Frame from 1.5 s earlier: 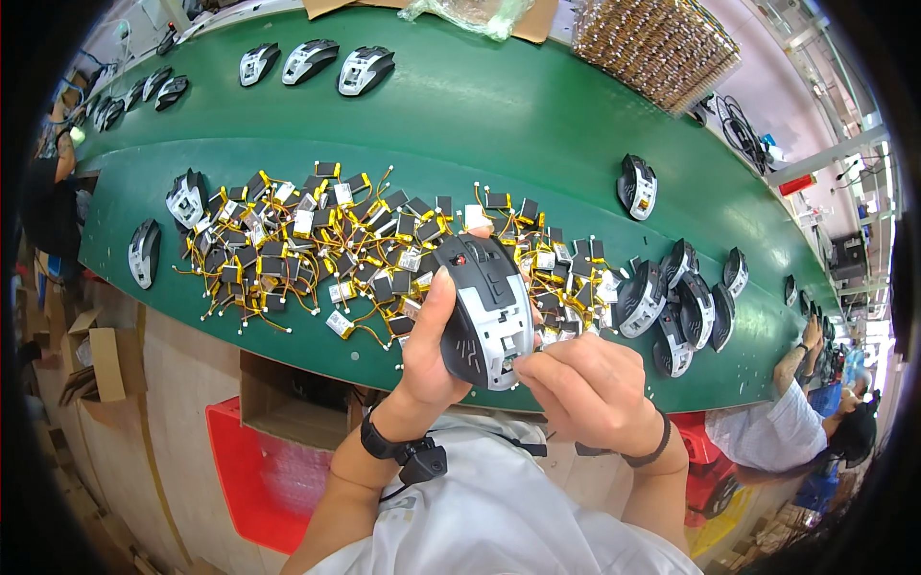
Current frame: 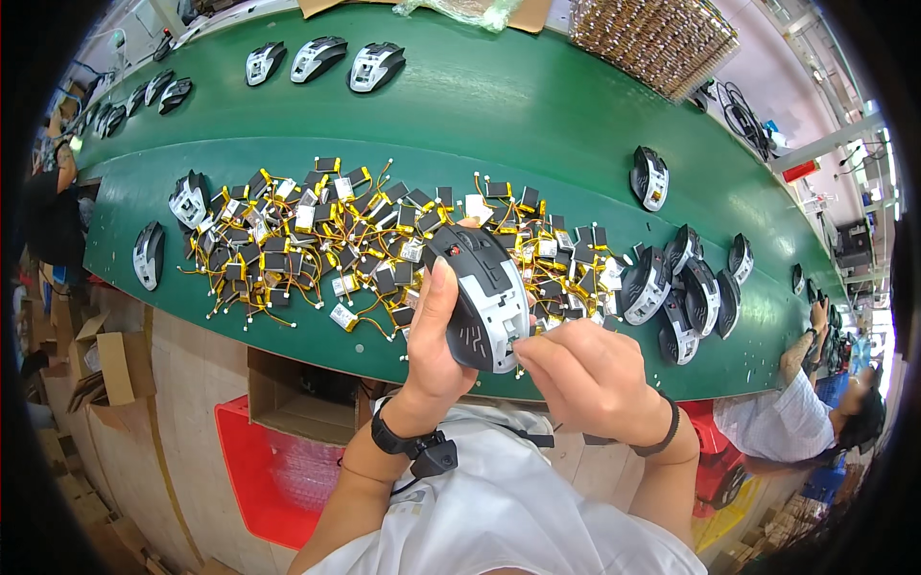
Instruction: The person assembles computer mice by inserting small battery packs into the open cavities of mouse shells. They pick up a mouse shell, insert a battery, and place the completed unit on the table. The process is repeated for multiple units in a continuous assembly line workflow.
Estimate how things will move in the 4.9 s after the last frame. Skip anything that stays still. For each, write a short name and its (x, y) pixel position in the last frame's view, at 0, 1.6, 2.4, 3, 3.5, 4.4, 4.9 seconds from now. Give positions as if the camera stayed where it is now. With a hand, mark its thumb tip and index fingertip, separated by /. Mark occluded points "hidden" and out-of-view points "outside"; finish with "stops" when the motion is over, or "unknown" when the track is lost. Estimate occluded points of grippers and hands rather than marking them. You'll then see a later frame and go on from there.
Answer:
black and silver mouse shell: (481, 298) (482, 301) (495, 314) (488, 291) (475, 282) (462, 301) (470, 285)
small battery pack with yellow tape and wires: hidden hidden hidden (601, 334) (538, 340) (505, 340) (498, 334)
left hand: (425, 262)/(476, 227) (407, 312)/(468, 214) (444, 335)/(480, 235) (422, 281)/(472, 212) (406, 272)/(455, 205) (415, 362)/(410, 224) (403, 264)/(468, 212)
right hand: (542, 365)/(531, 342) (512, 372)/(493, 356) (513, 370)/(487, 349) (566, 353)/(608, 313) (534, 347)/(531, 312) (520, 340)/(514, 332) (503, 362)/(516, 333)

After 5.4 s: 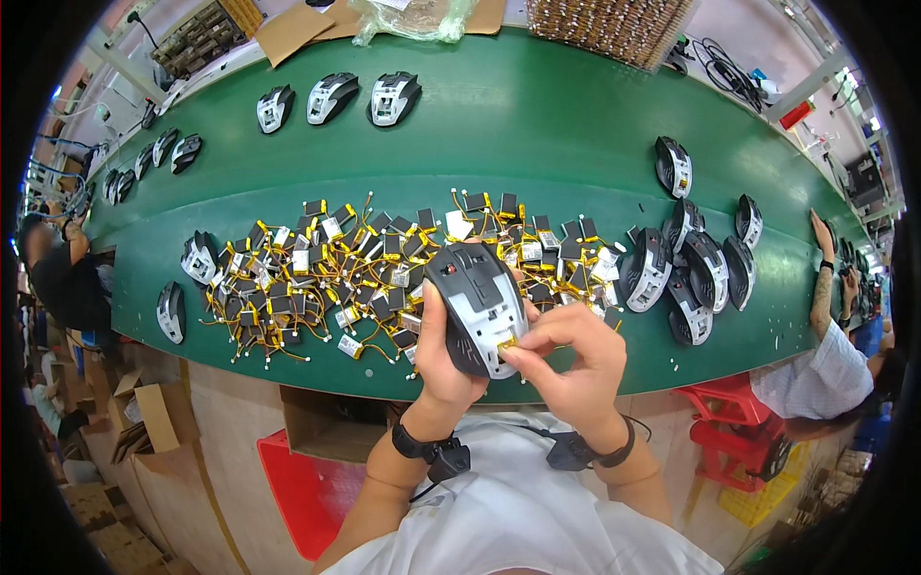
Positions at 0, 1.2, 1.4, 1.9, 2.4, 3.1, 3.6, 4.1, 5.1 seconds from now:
black and silver mouse shell: (476, 309) (444, 292) (447, 295) (443, 293) (458, 295) (469, 276) (487, 251) (586, 133) (592, 145)
black and silver mouse shell: (394, 98) (394, 98) (394, 98) (394, 98) (394, 98) (394, 98) (394, 98) (437, 94) (366, 250)
small battery pack with yellow tape and wires: (505, 344) (473, 328) (481, 330) (477, 331) (487, 342) (502, 335) (534, 296) (593, 145) (603, 158)
left hand: (413, 284)/(476, 245) (386, 274)/(443, 233) (390, 277)/(444, 234) (383, 276)/(444, 232) (399, 270)/(460, 228) (397, 231)/(466, 193) (427, 211)/(466, 179) (459, 92)/(424, 62) (349, 240)/(392, 218)
right hand: (505, 354)/(522, 335) (516, 360)/(490, 342) (517, 356)/(493, 332) (504, 365)/(484, 344) (500, 346)/(519, 315) (513, 327)/(537, 301) (526, 285)/(553, 269) (591, 151)/(593, 158) (493, 258)/(471, 256)

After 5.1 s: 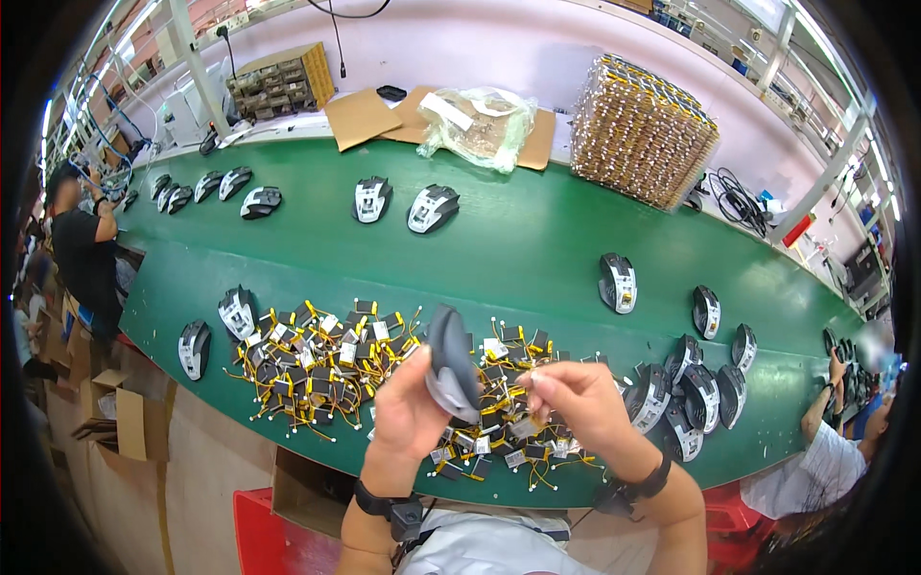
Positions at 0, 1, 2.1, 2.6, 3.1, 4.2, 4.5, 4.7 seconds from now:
black and silver mouse shell: (452, 365) (481, 399) (501, 411) (490, 408) (500, 411) (502, 414) (501, 401) (501, 398)
small battery pack with yellow tape and wires: hidden (574, 446) hidden hidden hidden hidden (579, 416) (565, 405)
left hand: (419, 349)/(453, 335) (441, 391)/(464, 340) (451, 374)/(508, 371) (433, 383)/(490, 360) (451, 400)/(487, 354) (452, 458)/(464, 347) (445, 408)/(480, 344) (435, 396)/(479, 344)
right hand: (538, 384)/(517, 379) (536, 435)/(537, 427) (541, 460)/(534, 440) (533, 458)/(526, 444) (532, 469)/(522, 454) (510, 461)/(500, 474) (561, 425)/(585, 385) (563, 414)/(573, 373)

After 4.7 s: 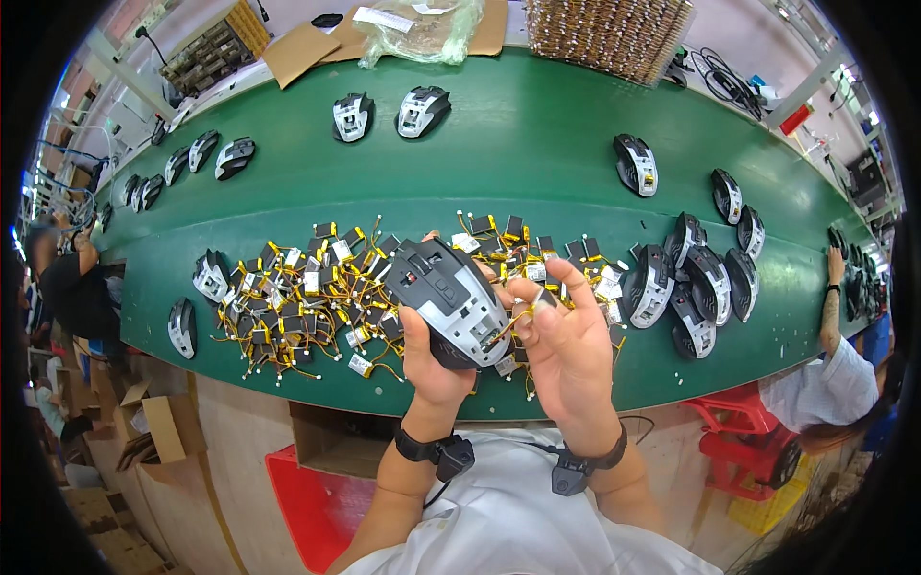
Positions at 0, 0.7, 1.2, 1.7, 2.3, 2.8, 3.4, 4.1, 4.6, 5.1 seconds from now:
black and silver mouse shell: (449, 302) (444, 301) (442, 303) (451, 307) (470, 318) (458, 312) (439, 300) (456, 317) stops
small battery pack with yellow tape and wires: (544, 302) (550, 321) (490, 346) (487, 350) (505, 355) (485, 347) (470, 317) (491, 347) stops
left hand: (387, 311)/(437, 242) (379, 307)/(431, 239) (377, 307)/(432, 239) (391, 293)/(456, 253) (431, 312)/(483, 281) (395, 295)/(476, 270) (379, 296)/(446, 260) (391, 314)/(459, 265) (388, 328)/(456, 270) (386, 326)/(457, 269)
right hand: (540, 314)/(551, 262) (534, 346)/(548, 289) (509, 365)/(496, 336) (526, 376)/(501, 349) (515, 361)/(528, 348) (513, 366)/(507, 350) (498, 367)/(482, 330) (524, 382)/(513, 353) (517, 385)/(504, 356) (510, 392)/(500, 372)

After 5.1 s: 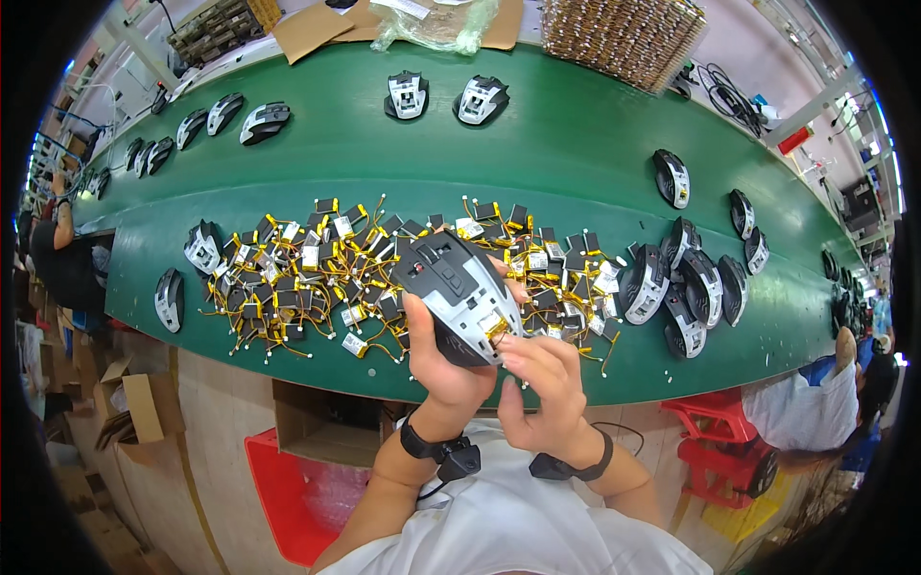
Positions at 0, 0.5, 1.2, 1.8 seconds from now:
black and silver mouse shell: (459, 298) (465, 294) (573, 181) hidden
small battery pack with yellow tape and wires: (497, 332) (497, 330) (574, 196) hidden
left hand: (392, 297)/(468, 247) (404, 286)/(467, 238) (478, 265)/(493, 230) (397, 306)/(419, 275)
right hand: (511, 378)/(506, 353) (530, 351)/(515, 328) (568, 225)/(555, 122) (512, 98)/(545, 81)

